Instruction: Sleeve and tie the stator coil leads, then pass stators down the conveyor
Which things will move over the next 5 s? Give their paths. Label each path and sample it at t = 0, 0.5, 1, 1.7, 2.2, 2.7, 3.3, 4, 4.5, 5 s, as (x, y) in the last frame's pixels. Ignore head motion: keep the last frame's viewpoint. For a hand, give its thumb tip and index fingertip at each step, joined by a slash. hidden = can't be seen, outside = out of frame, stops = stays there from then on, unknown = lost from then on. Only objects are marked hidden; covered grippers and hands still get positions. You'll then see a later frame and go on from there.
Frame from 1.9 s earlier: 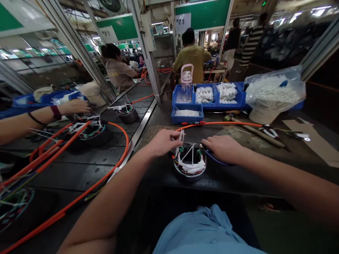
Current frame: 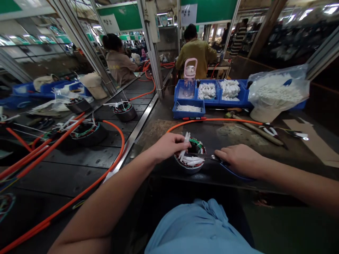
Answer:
stator with orange cable: (191, 156) (190, 155) (190, 155) (191, 155) (194, 154) (193, 161) (192, 155) (171, 188) (181, 202) (184, 204)
blue-handled scissors: (220, 161) (212, 160) (224, 144) (228, 150) stops
bunch of white cable tie ends: (185, 145) (175, 145) (183, 95) hidden hidden hidden hidden hidden hidden hidden
left hand: (192, 146)/(191, 150) (181, 143)/(180, 148) (181, 98)/(179, 94) (202, 163)/(201, 154) (215, 167)/(214, 153) (208, 155)/(207, 146) (195, 163)/(185, 162) (101, 165)/(146, 183) (71, 194)/(142, 210) (77, 204)/(149, 217)
right hand: (224, 159)/(217, 157) (216, 155)/(211, 154) (234, 149)/(225, 138) unknown

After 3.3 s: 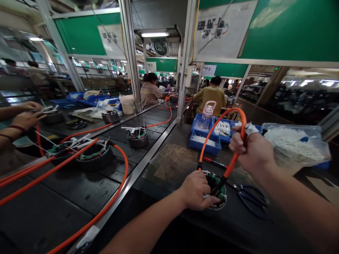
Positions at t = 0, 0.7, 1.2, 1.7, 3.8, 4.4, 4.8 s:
stator with orange cable: (213, 192) (202, 223) (210, 245) (214, 249) (146, 167) (165, 178) (179, 186)
left hand: (218, 202)/(204, 198) (150, 178)/(182, 209) (137, 198)/(184, 237) (144, 209)/(190, 247) (111, 176)/(134, 160) (132, 170)/(159, 164) unknown
right hand: (238, 132)/(236, 129) (230, 121)/(207, 122) (211, 130)/(208, 128) (204, 155)/(201, 151) unknown

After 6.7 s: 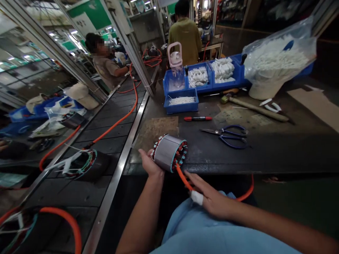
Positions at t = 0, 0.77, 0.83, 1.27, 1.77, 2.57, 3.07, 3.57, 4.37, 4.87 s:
stator with orange cable: (169, 153) (165, 154) (165, 155) (166, 155) (175, 153) (180, 151) (156, 133) (147, 104) (146, 101) (146, 101)
blue-handled scissors: (228, 135) (228, 135) (228, 135) (228, 135) (228, 135) (228, 135) (228, 135) (228, 135) (220, 136) (239, 122)
right hand: (190, 195)/(184, 172) (182, 191)/(177, 170) (183, 192)/(178, 170) (184, 191)/(175, 175) (181, 177)/(180, 173) (187, 169)/(187, 171) unknown

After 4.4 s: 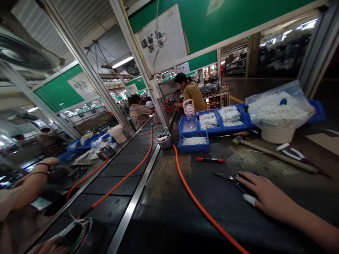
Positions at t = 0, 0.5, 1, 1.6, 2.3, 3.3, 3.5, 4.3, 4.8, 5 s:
stator with orange cable: hidden hidden (106, 219) (215, 179) (220, 177) (216, 171) (217, 169) (224, 168) (221, 167) (222, 164)
blue-handled scissors: (238, 181) (257, 167) (256, 166) (255, 167) (264, 168) stops
right hand: (253, 194)/(236, 178) (262, 179)/(253, 164) (261, 178)/(254, 165) (263, 178)/(254, 166) (233, 193)/(217, 170) outside outside outside (261, 167)/(253, 155) (246, 160)/(242, 160)

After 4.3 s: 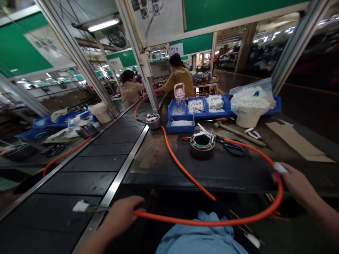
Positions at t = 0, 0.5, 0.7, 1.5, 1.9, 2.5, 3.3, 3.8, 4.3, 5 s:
stator with orange cable: (203, 145) (202, 143) (203, 141) (195, 152) (194, 148) (193, 149) (197, 149) stops
small white sleeve: hidden hidden hidden hidden hidden (251, 99) (227, 179) (222, 173) (206, 155) hidden
left hand: (138, 212)/(142, 207) (190, 203)/(195, 196) (213, 153)/(211, 142) (206, 158)/(204, 150) (204, 158)/(206, 151) (205, 159)/(206, 151) (196, 162)/(194, 147) (199, 162)/(196, 153) (199, 150)/(206, 150) (207, 157)/(211, 156)
right hand: (273, 167)/(269, 171) (229, 140)/(225, 133) (220, 137)/(217, 138) (210, 159)/(208, 156) (245, 113)/(245, 107) (254, 100)/(253, 96) (245, 195)/(240, 189) (235, 188)/(230, 183) (208, 159)/(210, 155) (210, 162)/(210, 164)

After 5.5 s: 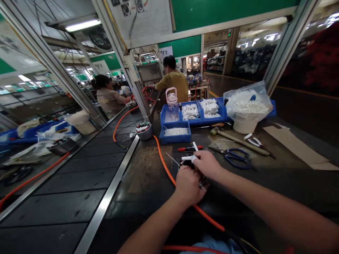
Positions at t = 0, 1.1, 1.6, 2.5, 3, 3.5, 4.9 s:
stator with orange cable: (192, 171) (191, 171) (191, 176) (194, 176) (194, 175) (198, 179) (193, 178)
left hand: (207, 185)/(202, 176) (193, 191)/(187, 178) (182, 193)/(192, 179) (194, 190)/(193, 179) (198, 190)/(195, 171) (195, 192)/(197, 171) (204, 199)/(193, 182)

